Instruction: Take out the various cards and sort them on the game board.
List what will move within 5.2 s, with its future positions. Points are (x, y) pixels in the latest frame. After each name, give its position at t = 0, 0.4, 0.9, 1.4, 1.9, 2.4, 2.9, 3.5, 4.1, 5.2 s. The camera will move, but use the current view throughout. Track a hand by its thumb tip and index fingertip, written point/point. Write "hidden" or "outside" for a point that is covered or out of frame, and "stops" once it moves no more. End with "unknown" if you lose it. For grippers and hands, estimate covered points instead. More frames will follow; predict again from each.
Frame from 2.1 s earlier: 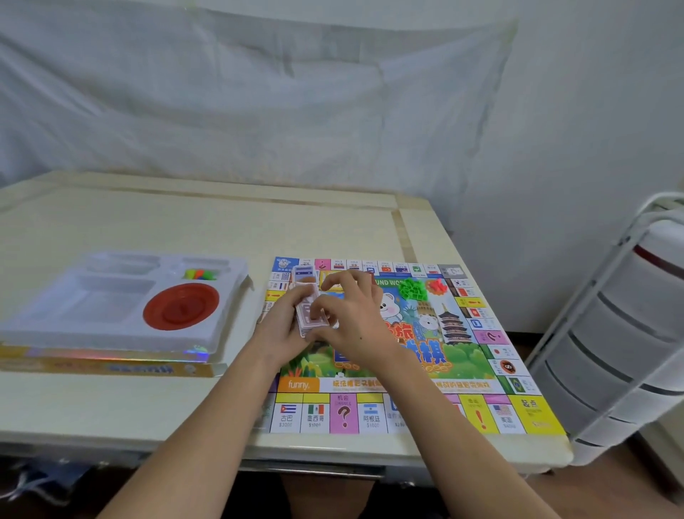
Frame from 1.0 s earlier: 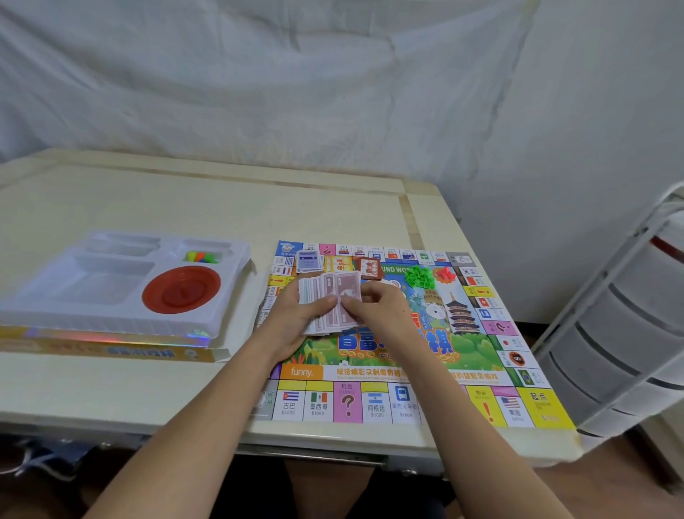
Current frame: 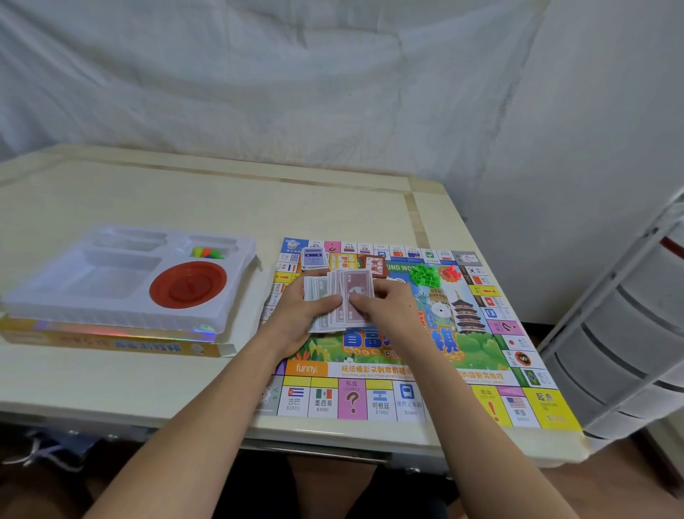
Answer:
mixed stack of play money: (320, 303) (319, 302) (323, 303) (314, 302) (319, 285) (318, 284) (307, 271) (262, 255) (270, 266) (344, 292)
reddish-brown play money stack: (354, 296) (366, 292) (370, 289) (345, 300) (348, 299) (345, 297) (338, 292) (311, 291) (311, 294) hidden
left hand: (342, 302)/(332, 278) (338, 301)/(331, 276) (326, 293)/(329, 273) (330, 283)/(334, 272) (344, 272)/(330, 258) (338, 269)/(332, 265) (330, 274)/(322, 263) (272, 262)/(268, 240) (285, 258)/(247, 231) (344, 280)/(363, 275)
right hand: (353, 292)/(351, 290) (369, 288)/(365, 282) (375, 286)/(371, 280) (351, 297)/(345, 290) (354, 297)/(350, 294) (355, 294)/(351, 300) (347, 289)/(344, 292) (327, 289)/(329, 288) (329, 283)/(330, 278) (345, 322)/(355, 299)

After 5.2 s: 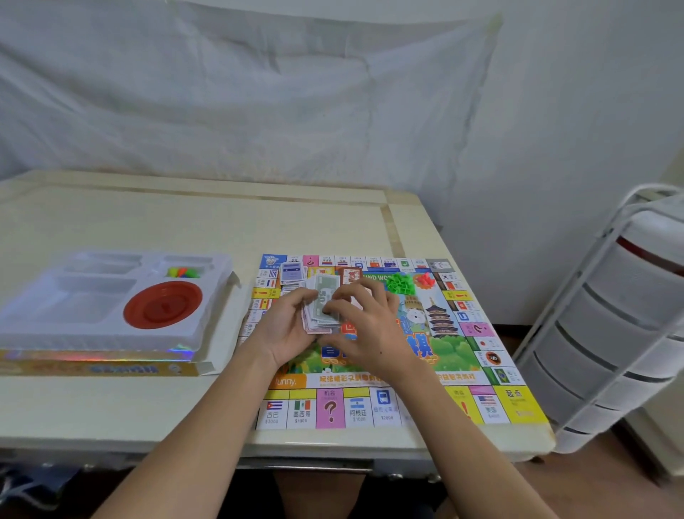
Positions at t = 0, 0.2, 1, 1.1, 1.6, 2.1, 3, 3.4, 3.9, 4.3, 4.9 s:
gray-green play money stack: hidden hidden hidden hidden hidden hidden (354, 300) (349, 304) (360, 300) (354, 309) (354, 317)
left hand: (319, 292)/(338, 287) (317, 285)/(337, 285) (327, 288)/(336, 282) (327, 292)/(342, 294) (318, 278)/(339, 283) (329, 297)/(335, 286) (322, 300)/(329, 283) (333, 308)/(328, 287) (327, 304)/(320, 288) (336, 294)/(333, 288) (338, 290)/(336, 286)
right hand: (321, 333)/(330, 310) (325, 320)/(332, 313) (324, 330)/(316, 312) (327, 329)/(317, 311) (341, 312)/(336, 298) (338, 297)/(355, 287) (358, 298)/(356, 291) (351, 298)/(348, 293) (361, 297)/(360, 289) (353, 306)/(359, 296) (364, 312)/(366, 320)

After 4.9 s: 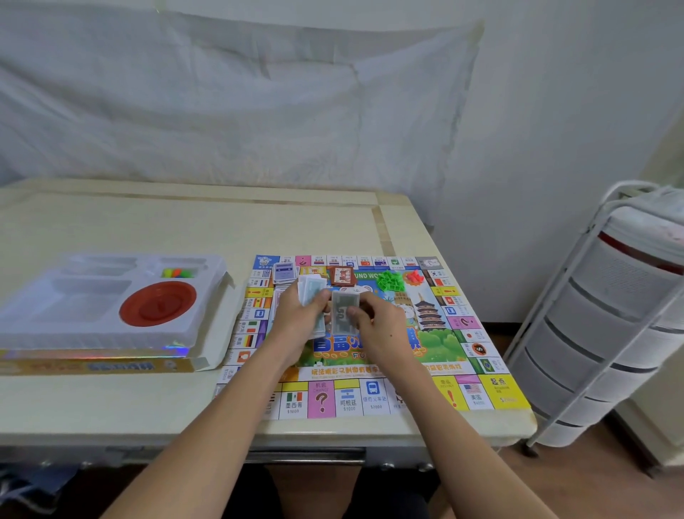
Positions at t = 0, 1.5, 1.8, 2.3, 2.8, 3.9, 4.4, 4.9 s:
mixed stack of play money: (312, 299) (284, 278) (301, 292) (307, 298) (302, 298) (298, 296) (303, 294) (332, 297)
gray-green play money stack: (344, 312) (318, 310) hidden hidden hidden hidden hidden hidden
light blue play money stack: hidden hidden hidden (340, 289) (337, 288) (339, 283) (351, 288) (366, 313)
left hand: (327, 286)/(326, 283) (279, 277)/(286, 257) (302, 288)/(300, 269) (324, 299)/(317, 273) (324, 298)/(314, 273) (314, 301)/(310, 273) (308, 294)/(309, 271) (346, 284)/(347, 286)
right hand: (353, 307)/(355, 315) (334, 294)/(335, 293) (316, 274)/(326, 269) (335, 289)/(337, 285) (336, 288)/(335, 282) (339, 287)/(336, 279) (352, 290)/(350, 280) (368, 315)/(365, 305)

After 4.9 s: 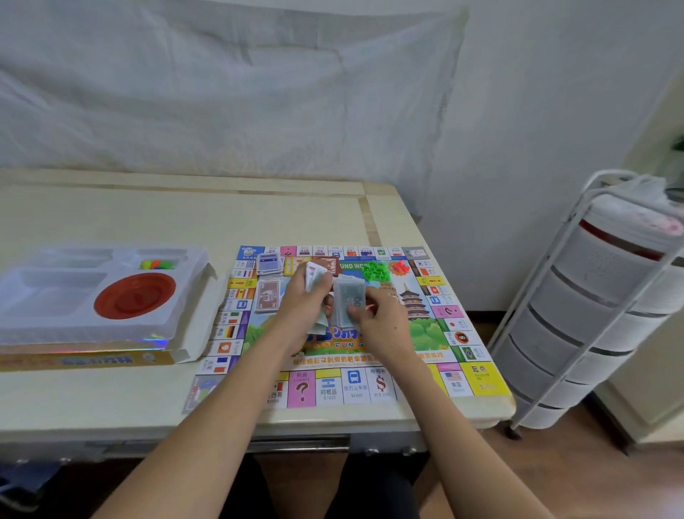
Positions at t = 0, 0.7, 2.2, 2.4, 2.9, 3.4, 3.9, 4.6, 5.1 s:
mixed stack of play money: (315, 287) (318, 289) (274, 273) (281, 278) (297, 281) (293, 282) (289, 282) (287, 287) (281, 288)
light blue play money stack: (349, 302) (347, 302) (335, 295) stops
mint green play money stack: hidden hidden hidden hidden hidden (325, 279) (332, 276) (326, 282) (319, 309)
left hand: (329, 274)/(330, 275) (329, 279)/(333, 277) (283, 259)/(275, 251) (280, 262)/(283, 257) (297, 271)/(311, 259) (307, 285)/(304, 259) (306, 284)/(293, 259) (308, 280)/(296, 263) (295, 282)/(295, 271)
right hand: (352, 304)/(349, 294) (357, 302)/(351, 302) (351, 295)/(354, 288) (350, 285)/(345, 278) (286, 304)/(301, 290) (326, 282)/(331, 275) (333, 276)/(330, 276) (324, 283)/(323, 280) (320, 314)/(320, 309)

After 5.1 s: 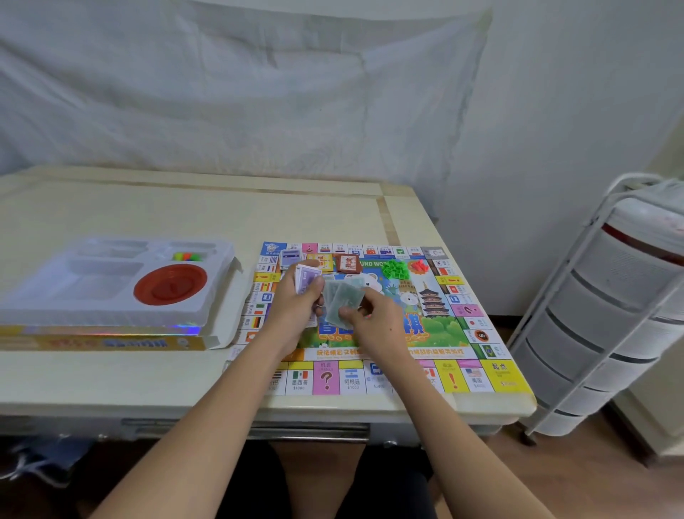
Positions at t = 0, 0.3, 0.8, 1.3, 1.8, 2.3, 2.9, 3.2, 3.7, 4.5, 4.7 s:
mixed stack of play money: (307, 281) (307, 290) (327, 270) (330, 246) (335, 260) (343, 275) (308, 281) (307, 281) (299, 274) (321, 275) (344, 269)
mint green play money stack: (343, 303) (338, 309) (353, 290) (393, 293) (387, 296) hidden hidden hidden hidden hidden hidden
purple play money stack: hidden hidden hidden hidden hidden hidden (341, 275) (347, 275) (341, 282) (350, 290) (376, 284)
left hand: (320, 276)/(320, 266) (320, 283)/(320, 278) (349, 278)/(335, 264) (349, 245)/(339, 241) (340, 245)/(341, 245) (349, 269)/(349, 260) (329, 284)/(323, 264) (326, 283)/(318, 265) (316, 270)/(314, 263) (340, 280)/(330, 266) (365, 275)/(345, 260)
right hand: (343, 308)/(344, 302) (343, 312)/(343, 311) (363, 287)/(365, 286) (404, 281)/(403, 290) (401, 286)/(401, 291) (357, 258)/(366, 257) (342, 275)/(340, 274) (351, 276)/(349, 274) (343, 283)/(341, 278) (357, 287)/(360, 294) (386, 277)/(387, 280)

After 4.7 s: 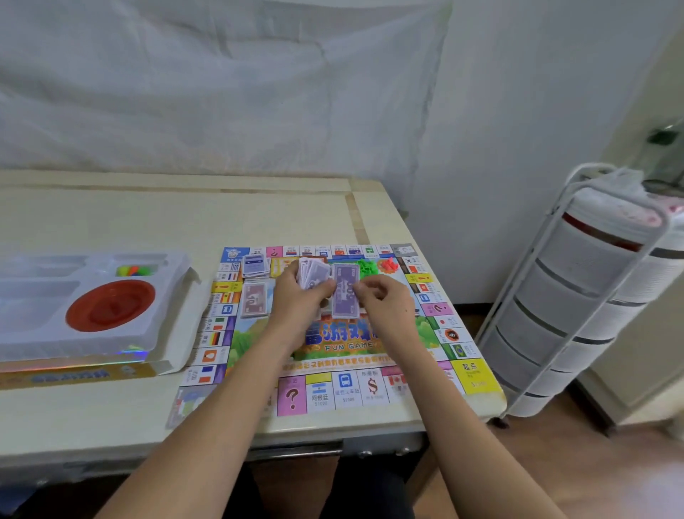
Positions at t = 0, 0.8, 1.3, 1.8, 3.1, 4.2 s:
mixed stack of play money: (312, 275) (336, 275) (315, 286) (274, 290) (255, 291) (227, 306)
purple play money stack: (344, 290) (395, 296) stops
gray-lavender play money stack: hidden hidden hidden hidden (291, 286) (261, 318)
left hand: (334, 280)/(313, 265) (336, 257)/(344, 253) (317, 255)/(335, 260) (282, 288)/(284, 271) (274, 294)/(272, 276) (240, 305)/(242, 296)
right hand: (355, 282)/(357, 284) (412, 293)/(412, 286) (305, 308)/(316, 287) (280, 284)/(307, 271) (294, 283)/(290, 284) (263, 315)/(262, 318)

